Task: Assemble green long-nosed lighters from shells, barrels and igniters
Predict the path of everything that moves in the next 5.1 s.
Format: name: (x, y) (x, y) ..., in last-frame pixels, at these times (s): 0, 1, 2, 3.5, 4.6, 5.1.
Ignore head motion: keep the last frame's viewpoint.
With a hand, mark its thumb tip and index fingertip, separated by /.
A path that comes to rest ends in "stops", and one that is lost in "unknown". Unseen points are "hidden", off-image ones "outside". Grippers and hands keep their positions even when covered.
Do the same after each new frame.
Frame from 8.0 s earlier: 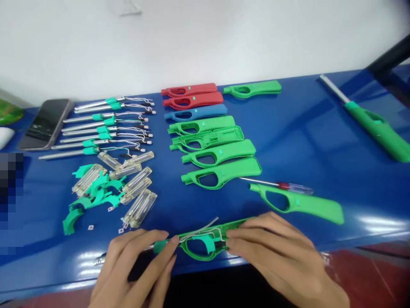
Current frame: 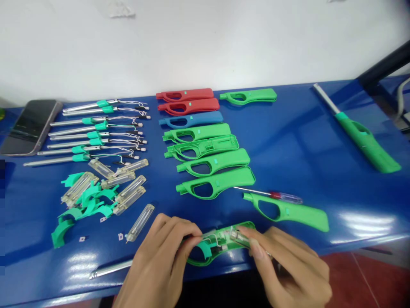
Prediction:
clear plastic gas tank: (242, 240) (231, 244) (230, 245) (231, 246) (243, 241) (239, 236)
left hand: (191, 233)/(200, 238) (194, 242)/(214, 234) (189, 251)/(214, 243) (197, 264)/(218, 246) (161, 251)/(178, 249) (159, 251)/(178, 248)
right hand: (255, 239)/(244, 230) (249, 247)/(237, 238) (245, 247)/(229, 237) (246, 249)/(229, 239) (249, 241)/(241, 237) (255, 236)/(240, 232)

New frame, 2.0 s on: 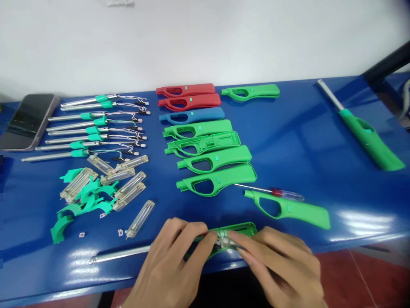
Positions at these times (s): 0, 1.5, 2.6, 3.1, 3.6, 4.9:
clear plastic gas tank: (231, 241) (232, 242) (244, 238) (240, 233) stops
left hand: (190, 248)/(215, 240) (198, 260)/(219, 243) (161, 247)/(178, 246) (159, 247)/(179, 244) (162, 247)/(180, 245) (211, 255)/(224, 244)
right hand: (246, 244)/(230, 234) (246, 246)/(230, 235) (250, 238)/(242, 234) (256, 233)/(241, 229) (256, 233)/(239, 225) (259, 233)/(239, 224)

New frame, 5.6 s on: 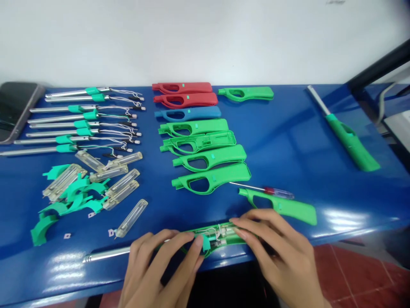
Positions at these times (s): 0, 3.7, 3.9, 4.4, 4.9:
green shell cover half: (283, 205) (226, 239) (225, 239) (223, 237) (222, 235)
right hand: (245, 228)/(234, 223) (254, 245)/(241, 228) (254, 251)/(242, 231) (250, 246)/(238, 229) (244, 240)/(236, 229)

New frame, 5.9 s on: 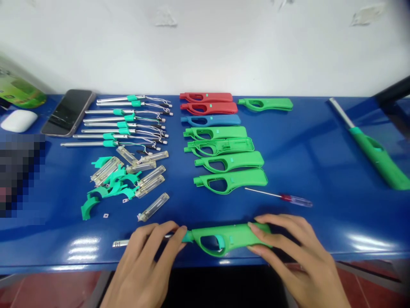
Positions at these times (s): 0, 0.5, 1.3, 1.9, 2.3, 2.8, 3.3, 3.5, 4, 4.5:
green lighter body with metal barrel: (215, 239) (228, 251) (229, 261) (221, 247) (213, 241) (214, 235) stops
green shell cover half: (235, 236) (248, 249) (247, 259) (236, 240) (233, 235) stops
left hand: (164, 249)/(183, 230) (184, 252)/(202, 231) (175, 263)/(204, 236) (176, 255)/(203, 231) (158, 238)/(180, 226) (120, 186)/(127, 182) (128, 182)/(134, 185) (130, 182)/(135, 184) (129, 182)/(134, 187) (124, 187)/(131, 187)
right hand: (257, 241)/(252, 230) (252, 260)/(248, 233) (258, 273)/(242, 240) (255, 248)/(240, 234) (265, 243)/(250, 230) (297, 209)/(290, 197) (298, 210)/(290, 198) (297, 210)/(290, 198) (297, 208)/(290, 197) (266, 248)/(259, 230)

